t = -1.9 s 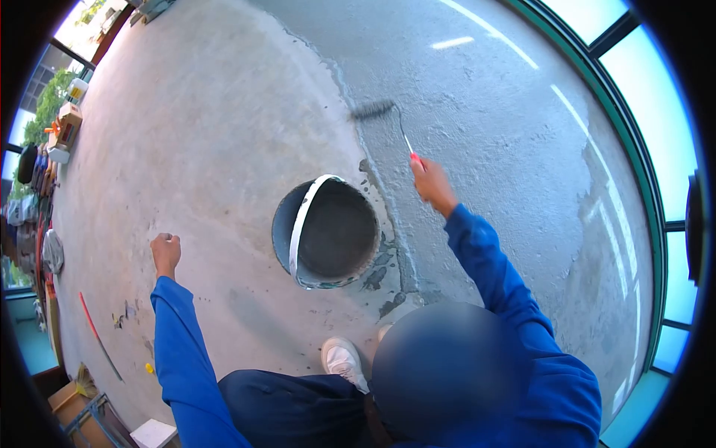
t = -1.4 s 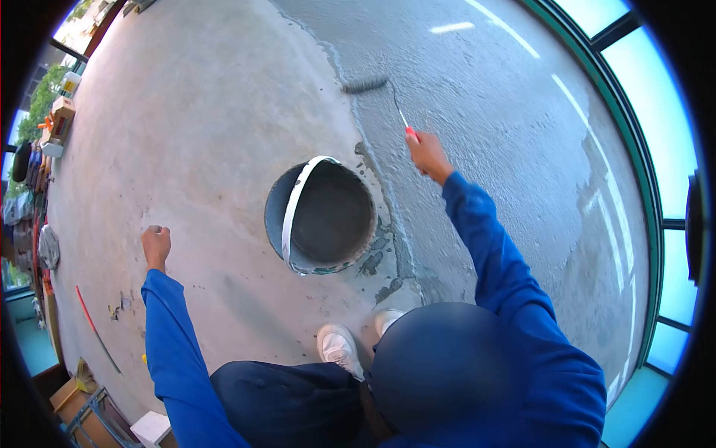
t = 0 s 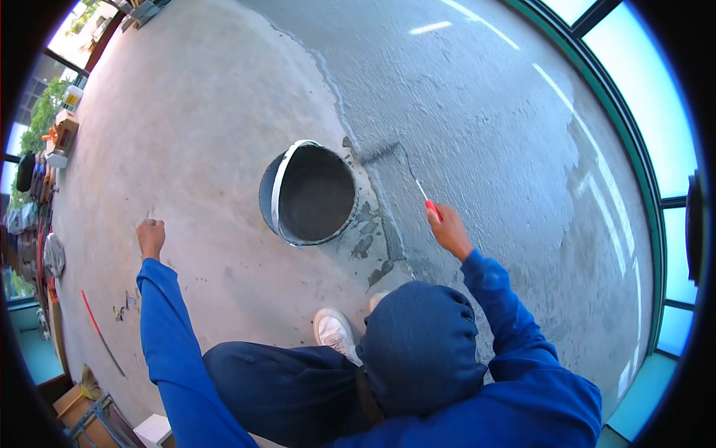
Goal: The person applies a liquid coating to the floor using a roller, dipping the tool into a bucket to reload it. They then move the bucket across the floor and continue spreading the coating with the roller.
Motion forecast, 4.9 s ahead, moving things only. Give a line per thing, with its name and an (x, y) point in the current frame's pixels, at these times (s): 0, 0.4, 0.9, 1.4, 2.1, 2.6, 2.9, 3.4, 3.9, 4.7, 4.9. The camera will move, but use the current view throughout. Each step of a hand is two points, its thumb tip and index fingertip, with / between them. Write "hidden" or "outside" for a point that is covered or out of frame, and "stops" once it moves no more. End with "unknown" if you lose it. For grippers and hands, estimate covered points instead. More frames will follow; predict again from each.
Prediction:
small paint roller with red handle: (409, 169) (410, 169) (395, 126) (437, 223) (362, 56) (356, 57) (394, 113) (457, 233) (422, 105) (452, 111) (487, 190)
left hand: (158, 222)/(156, 225) (157, 219)/(155, 221) (153, 225)/(151, 228) (158, 216)/(155, 220) (167, 229)/(163, 229) (168, 235)/(165, 237) (170, 215)/(168, 217) (167, 213)/(164, 217) (164, 225)/(161, 228) (156, 232)/(153, 233) (164, 211)/(161, 212)
right hand: (428, 211)/(432, 217) (428, 209)/(431, 215) (406, 157)/(407, 171) (452, 268)/(450, 268) (371, 78)/(368, 91) (369, 77)/(367, 80) (414, 152)/(413, 146) (469, 285)/(470, 274) (433, 137)/(432, 135) (473, 141)/(471, 141) (501, 233)/(499, 228)

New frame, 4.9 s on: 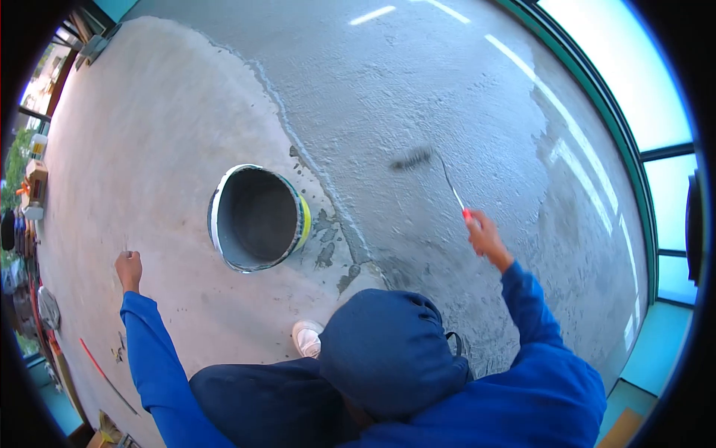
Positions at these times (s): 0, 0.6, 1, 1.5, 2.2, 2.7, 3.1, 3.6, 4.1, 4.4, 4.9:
small paint roller with red handle: (446, 177) (447, 159) (370, 50) (448, 142) (411, 171) (424, 229) (432, 212) (321, 44) (331, 76) (391, 160) (301, 74)
left hand: (133, 252)/(131, 253) (131, 262)/(130, 264) (128, 293)/(126, 295) (126, 272)/(123, 274) (124, 250)/(121, 250) (125, 254)/(122, 257) (133, 248)/(131, 249) (137, 270)/(134, 272) (140, 269)/(137, 272) (145, 245)/(142, 246) (142, 259)/(140, 260)
right hand: (467, 220)/(465, 214) (463, 197)/(459, 195) (384, 62)/(393, 76) (473, 176)/(470, 182) (438, 209)/(438, 209) (447, 275)/(448, 272) (446, 257)/(442, 263) (335, 56)/(341, 68) (357, 97)/(362, 98) (423, 201)/(422, 191) (313, 94)/(319, 95)

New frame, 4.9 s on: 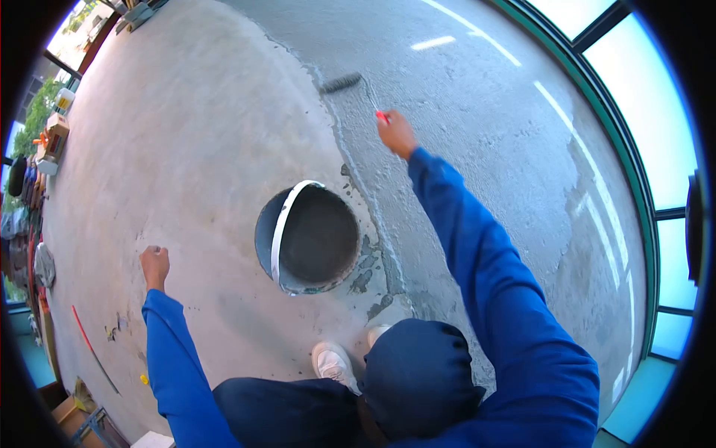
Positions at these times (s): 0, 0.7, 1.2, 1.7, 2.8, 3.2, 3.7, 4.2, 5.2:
small paint roller with red handle: (369, 93) (450, 136) (490, 298) (417, 154) (582, 410) hidden hidden hidden hidden
green and yellow bucket with white handle: (308, 239) (308, 239) (308, 239) (308, 239) (311, 241) (238, 307) outside outside (668, 276)
left hand: (162, 249)/(159, 250) (171, 241)/(167, 242) (163, 233)/(158, 232) (169, 189)/(169, 193) (303, 219)/(295, 235) (159, 278)/(158, 310) unknown
right hand: (378, 117)/(382, 118) (469, 172)/(470, 171) (500, 346)/(502, 337) (433, 190)/(433, 191) outside unknown

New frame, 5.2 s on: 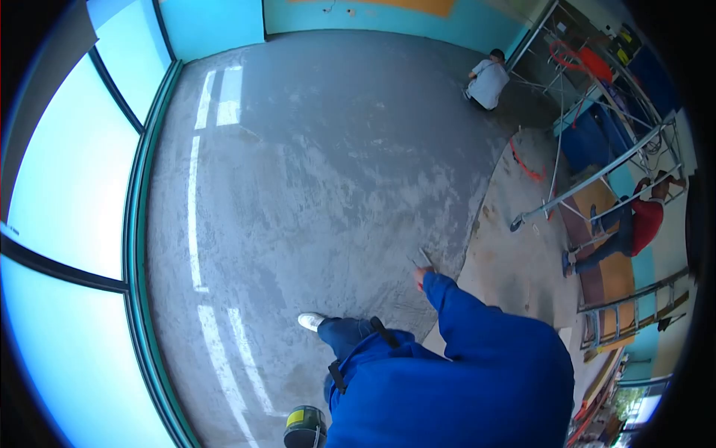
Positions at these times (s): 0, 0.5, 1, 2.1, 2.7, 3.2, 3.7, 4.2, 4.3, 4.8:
small paint roller with red handle: (421, 261) (227, 223) (157, 235) (166, 413) (211, 422) (221, 438) (220, 442) (223, 434) (221, 432) (212, 428)
green and yellow bucket with white handle: (304, 428) (257, 413) (243, 408) (261, 407) stops
left hand: (286, 409)/(295, 408) (233, 396)/(240, 395) (244, 439)/(243, 433) (262, 422)/(261, 418) (261, 430)/(268, 429) (184, 447)/outside (152, 435)/(152, 444) (129, 423)/(126, 426) (133, 421)/(131, 424) (132, 402)/(131, 404)
right hand: (413, 271)/(417, 284) (242, 232)/(250, 237) (163, 228)/(167, 227) (149, 401)/(148, 396) (198, 409)/(198, 406) (213, 424)/(214, 423) (208, 423)/(209, 422) (211, 417)/(212, 415) (210, 414)/(211, 413) (201, 413)/(203, 412)

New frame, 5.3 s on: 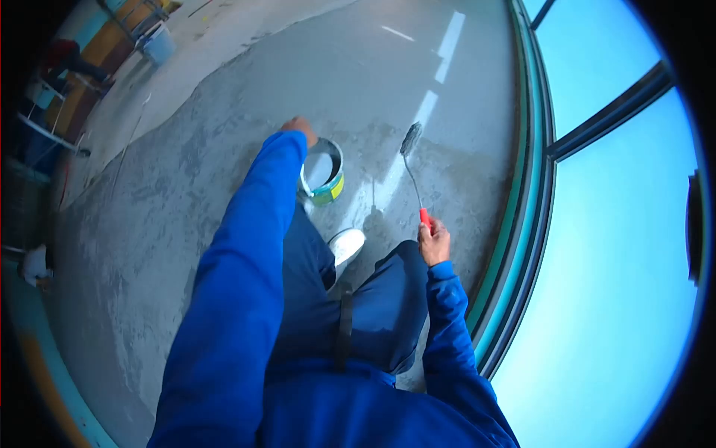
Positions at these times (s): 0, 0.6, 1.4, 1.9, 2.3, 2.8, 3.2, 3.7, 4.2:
small paint roller with red handle: (409, 171) (421, 167) (393, 171) (414, 172) (420, 183) (469, 255) (462, 275) (467, 271) (481, 232)
green and yellow bucket with white handle: (321, 172) (340, 166) (384, 172) (380, 178) stops
left hand: (318, 138)/(307, 134) (351, 132)/(347, 134) (375, 139)/(367, 131) (368, 108)/(364, 92) (429, 114)/(429, 99) (555, 191)/(561, 171) (544, 236)/(548, 225) (519, 212)/(523, 204) (510, 203)/(516, 192)
right hand: (423, 226)/(424, 221) (444, 230)/(444, 211) (411, 179)/(409, 177) (438, 214)/(435, 198) (438, 232)/(441, 216) (460, 290)/(464, 286) (452, 313)/(452, 311) (459, 312)/(462, 309) (476, 266)/(477, 264)

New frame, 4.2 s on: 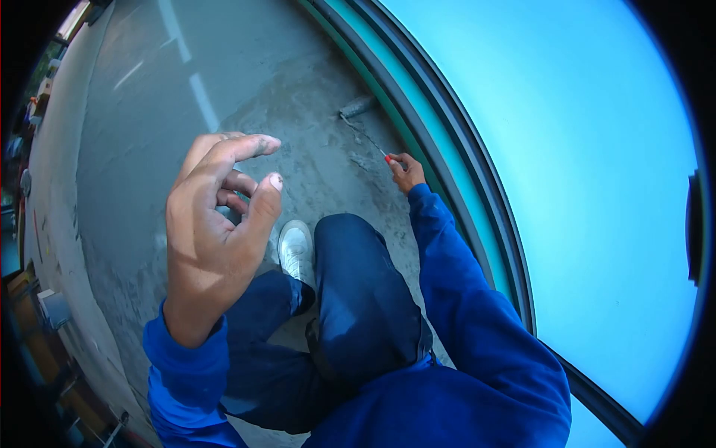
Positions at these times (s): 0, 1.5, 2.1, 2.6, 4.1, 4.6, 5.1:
small paint roller with red handle: (358, 129) (372, 160) (291, 205) (250, 221) (384, 155) (427, 233) (373, 138)
left hand: (272, 178)/(268, 141) (280, 180)/(275, 149) (142, 169)/(137, 138) (83, 231)/(74, 203) (173, 157)/(162, 128) (203, 137)/(194, 108) (188, 158)/(179, 129)
right hand: (391, 163)/(391, 158) (405, 191)/(406, 187) (373, 218)/(365, 200) (257, 218)/(253, 211) (416, 192)/(419, 182) (460, 273)/(463, 263) (403, 169)/(404, 161)

